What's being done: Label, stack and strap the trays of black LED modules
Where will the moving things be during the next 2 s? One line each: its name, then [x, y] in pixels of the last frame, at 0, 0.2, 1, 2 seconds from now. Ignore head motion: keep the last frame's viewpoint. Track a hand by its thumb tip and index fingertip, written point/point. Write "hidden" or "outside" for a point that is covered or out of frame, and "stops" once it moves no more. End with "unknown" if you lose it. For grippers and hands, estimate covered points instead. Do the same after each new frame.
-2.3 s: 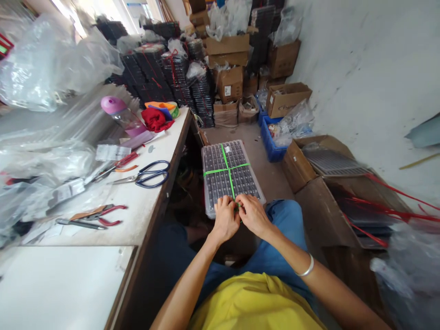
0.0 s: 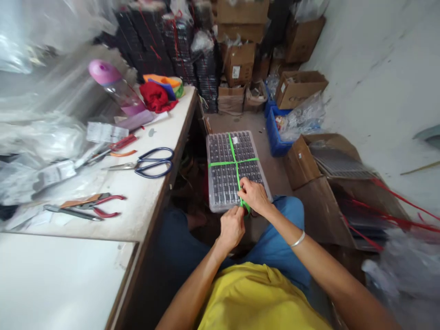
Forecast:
dark-handled scissors: [144, 164] [144, 164] [210, 183] [264, 249]
left hand: [242, 216]/[247, 220] [242, 221]/[245, 220] [250, 226]/[249, 213] [242, 239]/[246, 247]
right hand: [246, 191]/[242, 189] [227, 189]/[216, 189] [219, 203]/[214, 174] [264, 261]/[260, 247]

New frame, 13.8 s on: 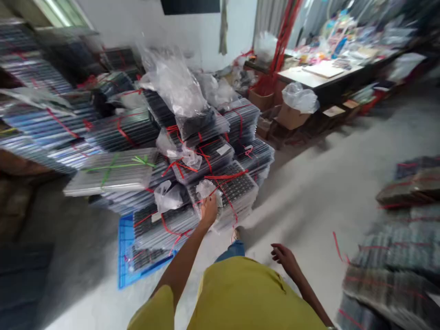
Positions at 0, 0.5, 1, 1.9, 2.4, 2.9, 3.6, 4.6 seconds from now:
small clear plastic bag: [206, 191] [217, 207] [216, 203] [212, 193] [259, 163] [328, 166] [328, 118] hidden
small crumpled bag of parts: hidden [228, 191] [235, 183] [239, 171] hidden hidden hidden hidden
left hand: [219, 200]/[216, 196] [234, 203]/[233, 198] [213, 205]/[207, 206] [208, 189]/[202, 190] [261, 171]/[259, 168] [317, 166]/[315, 167] [324, 115]/[320, 120] [277, 127]/[279, 128]
right hand: [275, 245]/[271, 244] [232, 200]/[229, 192] [241, 175]/[235, 181] [245, 165]/[244, 167] unknown

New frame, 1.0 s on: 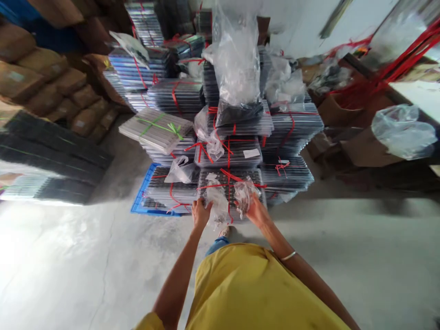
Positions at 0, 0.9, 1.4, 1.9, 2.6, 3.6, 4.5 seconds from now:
small clear plastic bag: [217, 201] [214, 192] [280, 192] [377, 254] [433, 184] hidden hidden
small crumpled bag of parts: [243, 195] [253, 186] hidden hidden hidden hidden hidden
left hand: [212, 202]/[207, 198] [210, 188]/[207, 184] [275, 203]/[277, 197] [359, 244]/[355, 241] [429, 179]/[415, 180] [336, 156]/[338, 159] [310, 270]/[312, 275]
right hand: [253, 192]/[244, 192] [263, 184]/[262, 185] unknown

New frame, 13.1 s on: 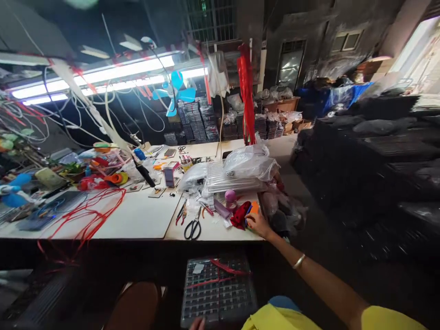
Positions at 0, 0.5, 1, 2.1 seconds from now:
large clear bag of dark parts: [249, 162] [249, 162] [224, 123] [236, 135]
right hand: [245, 219]/[244, 220] [290, 230]/[291, 232] [299, 190]/[296, 197] [276, 151]/[268, 155]

